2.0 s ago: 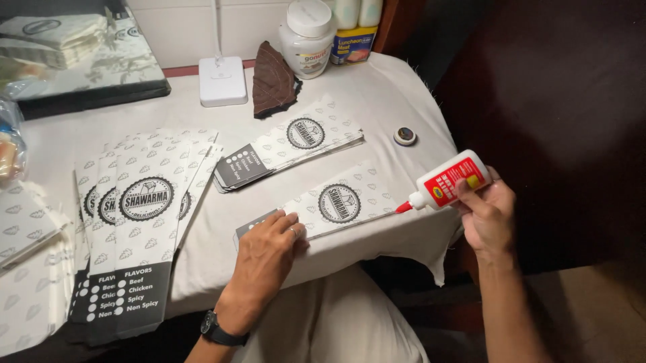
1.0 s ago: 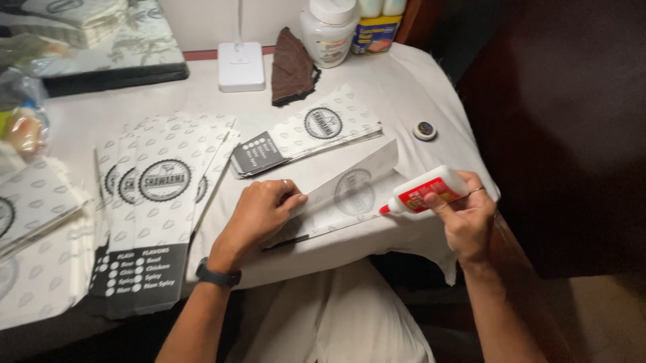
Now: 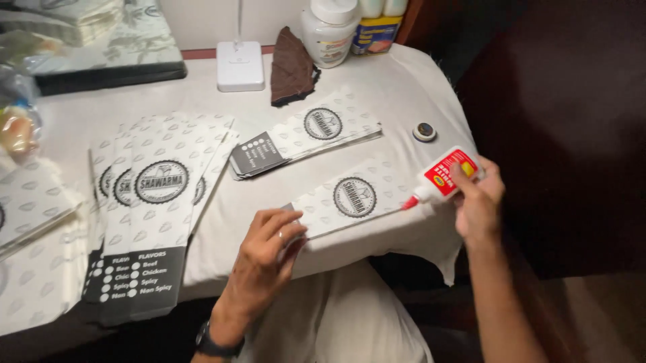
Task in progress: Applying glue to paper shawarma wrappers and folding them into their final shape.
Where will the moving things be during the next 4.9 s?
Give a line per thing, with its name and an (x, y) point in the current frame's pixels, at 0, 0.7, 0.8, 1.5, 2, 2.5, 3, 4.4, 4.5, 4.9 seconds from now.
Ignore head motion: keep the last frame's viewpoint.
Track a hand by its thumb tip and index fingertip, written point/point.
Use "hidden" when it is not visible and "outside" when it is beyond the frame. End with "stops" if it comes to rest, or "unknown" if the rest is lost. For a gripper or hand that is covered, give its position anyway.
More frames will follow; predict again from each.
printed paper shawarma wrapper: (338, 204) (335, 204) (336, 203) (331, 205) (332, 211) (332, 207) (333, 206) (129, 216) (129, 226) (129, 226)
printed paper shawarma wrapper: (306, 132) (306, 132) (306, 132) (306, 132) (306, 132) (306, 132) (306, 132) (315, 154) (320, 180) (330, 195)
left hand: (303, 237)/(303, 227) (289, 245)/(296, 236) (290, 244)/(296, 236) (290, 247)/(308, 237) (332, 214)/(322, 199) (280, 239)/(254, 223) (276, 242)/(252, 223) (98, 242)/(60, 229) (115, 238)/(81, 222) (304, 228)/(300, 215)
right hand: (455, 165)/(471, 156) (390, 212)/(382, 208) (388, 212)/(382, 207) (347, 218)/(366, 221) (340, 226)/(337, 179) (348, 215)/(366, 161) (340, 190)/(373, 150) (354, 163)/(335, 160) (349, 192)/(338, 187) (428, 181)/(462, 157)

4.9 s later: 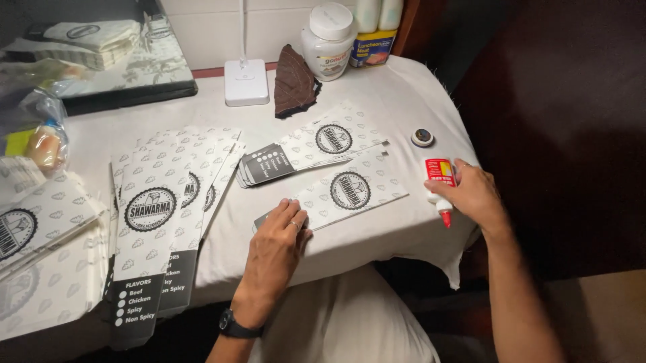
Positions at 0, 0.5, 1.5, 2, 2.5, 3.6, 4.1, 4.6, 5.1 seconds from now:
white glue bottle with red label: (440, 178) (464, 172) (449, 171) (353, 207) (380, 181) (433, 173) stops
left hand: (308, 230)/(304, 218) (332, 229)/(310, 219) (298, 195)/(290, 201) (294, 190)/(289, 199) (300, 211)/(296, 209) (264, 245)/(277, 231) (266, 242)/(279, 233) (271, 246)/(292, 232) (284, 243)/(292, 232)
right hand: (426, 183)/(460, 159) (470, 169)/(474, 163) (447, 172)/(467, 164) (353, 215)/(367, 196) (391, 178)/(397, 170) (378, 214)/(372, 207) (379, 213)/(372, 205) (382, 215)/(359, 212) (327, 220)/(335, 214)

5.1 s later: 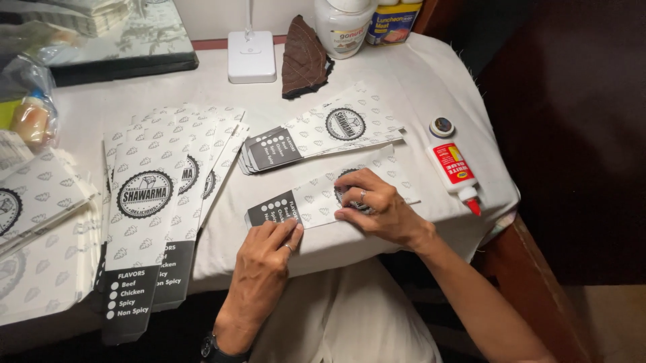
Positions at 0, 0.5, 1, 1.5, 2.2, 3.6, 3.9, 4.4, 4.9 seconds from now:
white glue bottle with red label: (455, 168) (455, 168) (455, 168) (455, 168) (455, 168) (455, 168) (455, 166) (487, 168) (496, 182)
printed paper shawarma wrapper: (333, 197) (333, 196) (336, 197) (333, 198) (339, 247) (142, 209) stops
printed paper shawarma wrapper: (327, 131) (327, 131) (327, 131) (327, 131) (325, 129) (340, 211) (346, 212) stops
left hand: (290, 236)/(299, 224) (325, 198)/(312, 181) (268, 230)/(247, 211) (265, 230)/(244, 211) (308, 255)/(317, 247) (313, 247)/(309, 230) (320, 244)/(314, 233) (316, 238)/(317, 232) (297, 239)/(314, 240)
right hand: (337, 213)/(346, 207) (338, 219)/(337, 173) (354, 200)/(379, 152) (352, 250)/(367, 189) (367, 145)/(350, 123) (372, 231)/(366, 213) (449, 184)/(474, 152) (486, 183)/(492, 164) (491, 197)/(499, 182)

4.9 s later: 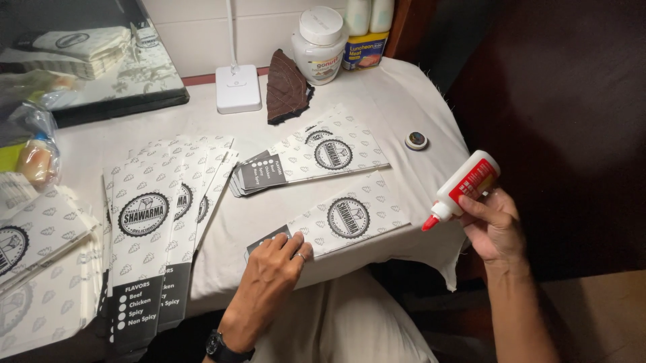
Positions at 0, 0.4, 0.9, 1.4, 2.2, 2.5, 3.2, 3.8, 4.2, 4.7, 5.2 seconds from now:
white glue bottle with red label: (464, 186) (467, 189) (468, 195) (474, 197) (443, 200) (454, 196) (369, 227) (341, 234) (442, 173) (434, 170) (434, 170)
printed paper shawarma wrapper: (329, 226) (328, 224) (329, 223) (331, 216) (340, 216) (340, 214) (332, 216) (332, 210) (332, 214) stops
left hand: (287, 252)/(302, 251) (343, 244)/(334, 232) (347, 236)/(343, 224) (331, 223)/(334, 218) (339, 213)/(342, 212) (319, 231)/(340, 202) (315, 210)/(329, 204) (311, 218)/(319, 205) (296, 227)/(322, 204) (295, 255)/(300, 246) (291, 261)/(295, 252)
right hand: (461, 199)/(468, 185) (459, 203)/(467, 194) (462, 208)/(475, 194) (466, 212)/(479, 194) (436, 207)/(461, 197) (449, 201)/(474, 193) (364, 239)/(384, 219) (351, 250)/(348, 244) (439, 166)/(442, 163) (395, 220)/(383, 212) (392, 221)/(380, 214)

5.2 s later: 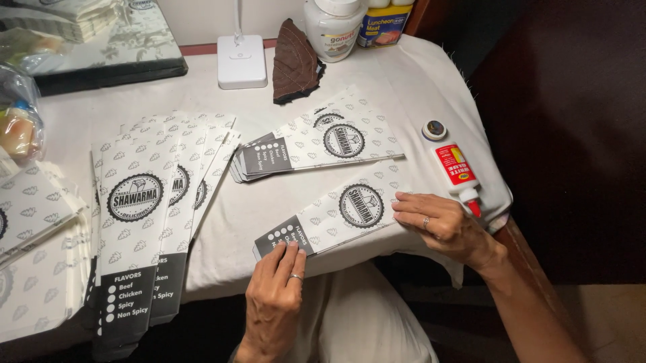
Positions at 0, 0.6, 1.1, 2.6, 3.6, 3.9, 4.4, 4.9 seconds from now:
left hand: (295, 259)/(299, 251) (298, 258)/(302, 254) (279, 251)/(286, 240) (285, 259)/(313, 238) (324, 215)/(322, 201) (311, 218)/(294, 203) (273, 240)/(249, 221) (267, 249)/(251, 219)
right hand: (404, 222)/(392, 214) (404, 219)/(395, 214) (402, 220)/(393, 215) (365, 230)/(354, 217) (351, 227)/(350, 180) (353, 225)/(352, 178) (321, 264)/(333, 189) (344, 285)/(350, 217)

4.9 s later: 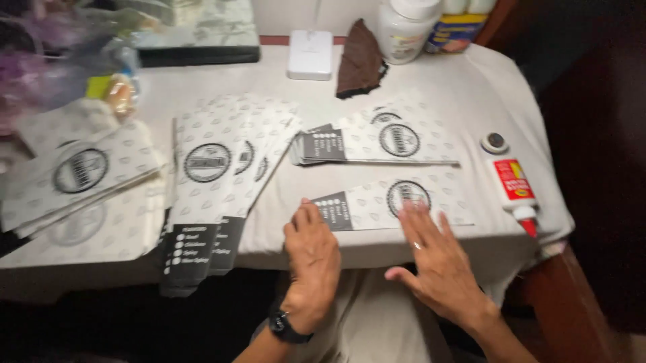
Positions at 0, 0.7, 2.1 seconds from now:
printed paper shawarma wrapper: (386, 204) (385, 205) (231, 163)
left hand: (315, 229)/(304, 199) (322, 228)/(312, 203) (216, 193)/(194, 184)
right hand: (385, 276)/(400, 212) (439, 255)/(474, 214) (537, 216)/(541, 216)

